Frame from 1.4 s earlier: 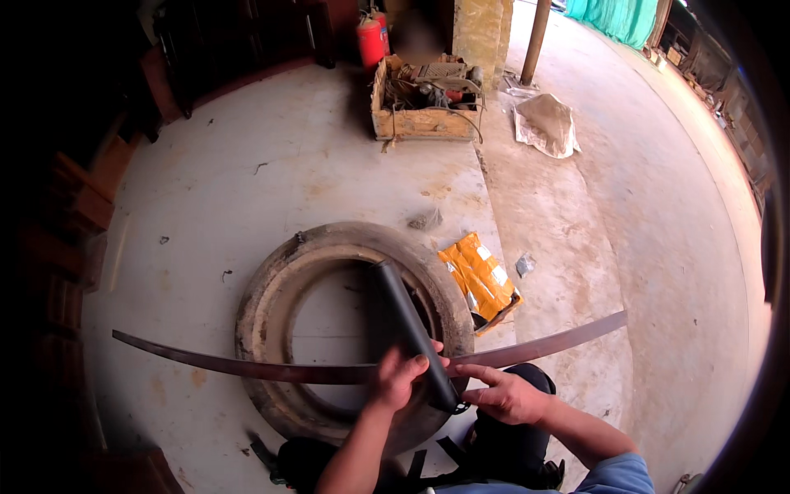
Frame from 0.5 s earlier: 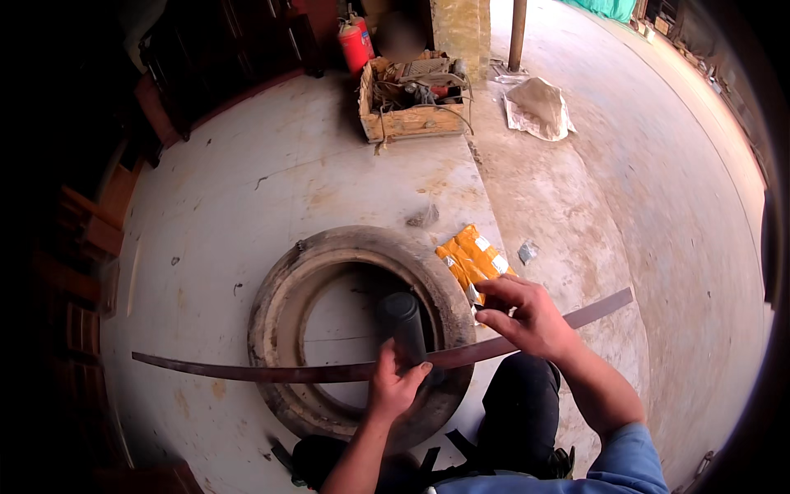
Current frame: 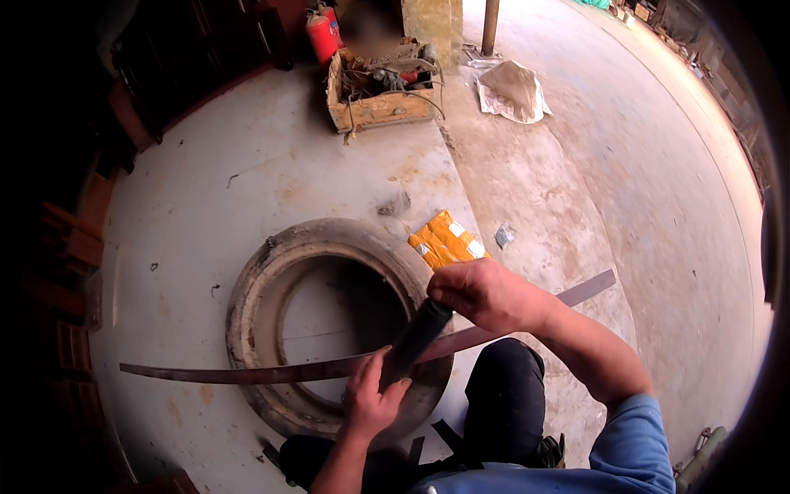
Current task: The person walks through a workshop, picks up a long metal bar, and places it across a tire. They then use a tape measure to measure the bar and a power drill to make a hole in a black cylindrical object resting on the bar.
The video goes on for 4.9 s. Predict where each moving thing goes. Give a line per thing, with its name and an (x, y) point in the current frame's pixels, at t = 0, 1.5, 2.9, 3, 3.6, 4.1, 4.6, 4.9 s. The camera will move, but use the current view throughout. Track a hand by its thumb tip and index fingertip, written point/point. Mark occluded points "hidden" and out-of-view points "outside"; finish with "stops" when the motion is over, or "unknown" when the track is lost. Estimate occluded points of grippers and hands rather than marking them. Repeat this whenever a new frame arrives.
black cylindrical furniture leg: (411, 346) (404, 352) (408, 367) (416, 373) (375, 359) (365, 391) (363, 390) (362, 399)
left hand: (405, 378)/(390, 348) (396, 364)/(393, 335) (404, 388)/(392, 364) (417, 395)/(404, 369) (358, 361)/(344, 324) (321, 390)/(322, 367) (312, 386)/(313, 368) (308, 397)/(312, 379)
right hand: (430, 304)/(436, 298) (447, 301)/(474, 310) (428, 341)/(442, 331) (422, 339)/(438, 329) (383, 405)/(370, 375) (392, 418)/(388, 397) (388, 410)/(391, 387) (387, 422)/(389, 401)

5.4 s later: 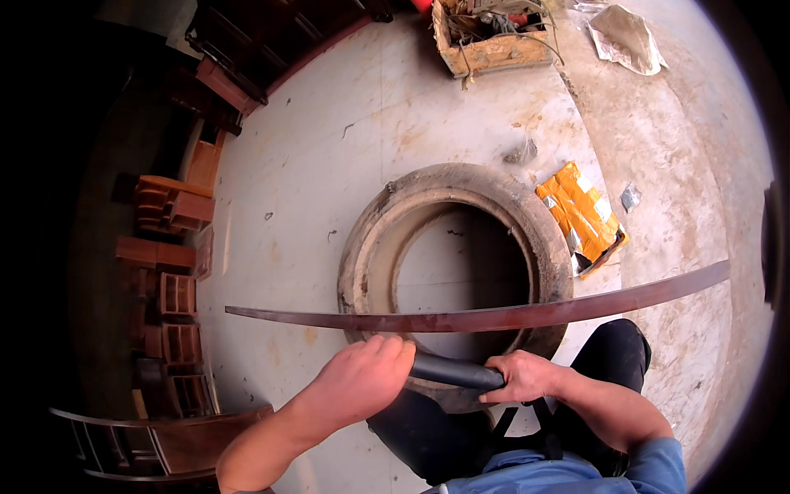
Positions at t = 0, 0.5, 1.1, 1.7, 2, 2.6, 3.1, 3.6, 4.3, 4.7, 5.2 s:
black cylindrical furniture leg: (453, 372) (451, 386) (452, 383) (458, 363) (454, 375) (458, 387) (454, 369) (467, 368) (469, 350) (488, 328) (448, 357)
left hand: (392, 367)/(401, 355) (386, 375)/(381, 377) (386, 389)/(377, 380) (396, 377)/(396, 347) (404, 377)/(414, 347) (405, 388)/(410, 364) (421, 371)/(421, 334) (429, 351)/(451, 338) (445, 358)/(457, 284) (494, 339)/(480, 309) (477, 355)/(482, 328)
right hand: (482, 400)/(489, 379) (482, 408)/(483, 384) (485, 393)/(495, 375) (478, 391)/(492, 367) (477, 403)/(487, 381) (477, 410)/(484, 386) (474, 403)/(485, 382) (476, 411)/(474, 402) (472, 392)/(481, 375) (513, 330)/(512, 309) (516, 343)/(510, 325)

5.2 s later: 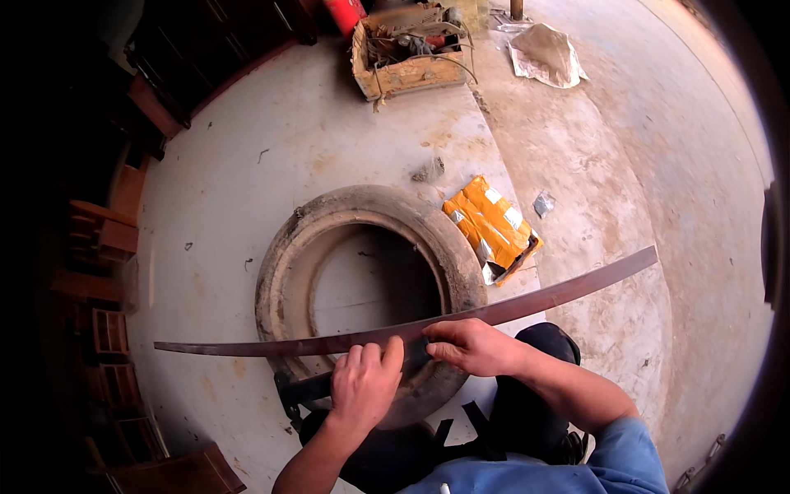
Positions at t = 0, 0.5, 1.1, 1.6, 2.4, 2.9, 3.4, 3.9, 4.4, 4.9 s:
black cylindrical furniture leg: (364, 373) (367, 381) (357, 328) (458, 326) (488, 338) (466, 338) (454, 337) (488, 336) (482, 332) (498, 333)
left hand: (394, 369)/(394, 342) (399, 384)/(396, 354) (378, 326)/(359, 286) (469, 351)/(472, 295) (465, 334)/(464, 312) (460, 331)/(459, 314) (461, 334)/(457, 315) (476, 330)/(475, 309) (477, 326)/(475, 310) (480, 327)/(481, 308)
right hand: (430, 352)/(422, 336) (431, 363)/(419, 346) (468, 330)/(461, 297) (468, 340)/(459, 303) (483, 347)/(475, 309) (494, 329)/(488, 305) (488, 321)/(489, 311) (507, 321)/(500, 301) (526, 337)/(523, 308) (530, 351)/(534, 330)

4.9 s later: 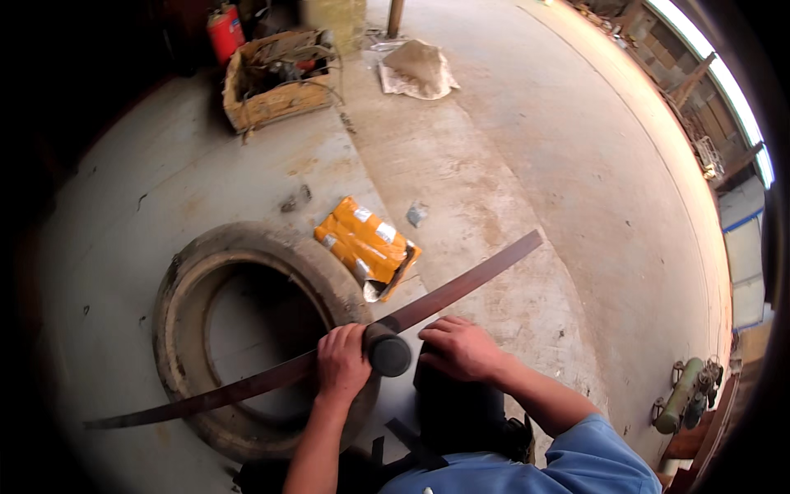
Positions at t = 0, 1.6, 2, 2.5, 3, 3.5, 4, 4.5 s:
tape measure: hidden outside outside (309, 462) (360, 460) (285, 452) (301, 423) (292, 416)
left hand: (369, 347)/(363, 329) outside outside (303, 485)/(306, 464) (373, 472)/(358, 426) (290, 442)/(290, 435) (305, 407)/(304, 405) (295, 397)/(294, 395)
right hand: (426, 358)/(423, 338) (483, 330)/(481, 311) (471, 394)/(468, 371) (323, 458)/(317, 443) (370, 456)/(357, 444) (524, 283)/(520, 275) (541, 235)/(538, 232) (534, 235)/(530, 230)

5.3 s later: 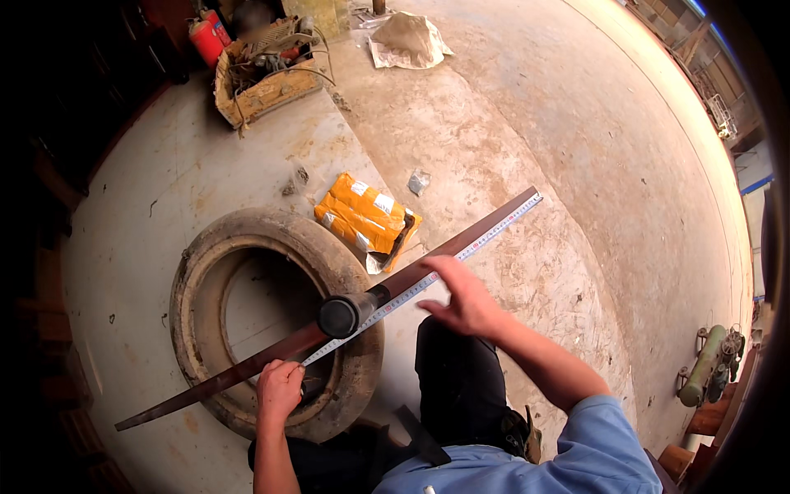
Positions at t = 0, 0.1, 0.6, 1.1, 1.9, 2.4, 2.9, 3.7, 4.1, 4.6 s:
black cylindrical furniture leg: (347, 312) (347, 312) (341, 313) (337, 309) (347, 300) (353, 298) (365, 292) (374, 291) stops
tape measure: (296, 387) (298, 387) (294, 390) (291, 389) (287, 389) (284, 390) (291, 389) (305, 366) (296, 380) (294, 382)
right hand: (424, 303)/(426, 258) (393, 322)/(396, 274) (346, 332)/(364, 285) (353, 321)/(357, 286) (359, 314)/(366, 278) (356, 314)/(369, 277) (370, 311)/(391, 267) (442, 303)/(438, 285) (425, 313)/(429, 288) (448, 277)/(445, 273)

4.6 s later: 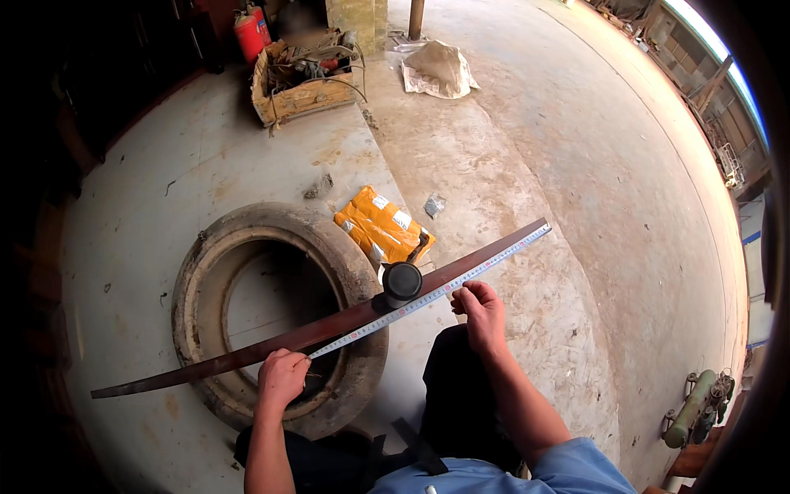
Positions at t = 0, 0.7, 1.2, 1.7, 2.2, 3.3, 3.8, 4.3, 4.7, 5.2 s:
right hand: (460, 290)/(457, 287) (400, 315)/(407, 277) (394, 315)/(397, 278) (393, 313)/(393, 284) (394, 313)/(394, 283) (456, 297)/(457, 294) (454, 299)/(456, 295) (414, 309)/(416, 278) (399, 313)/(393, 281) (396, 313)/(391, 285)

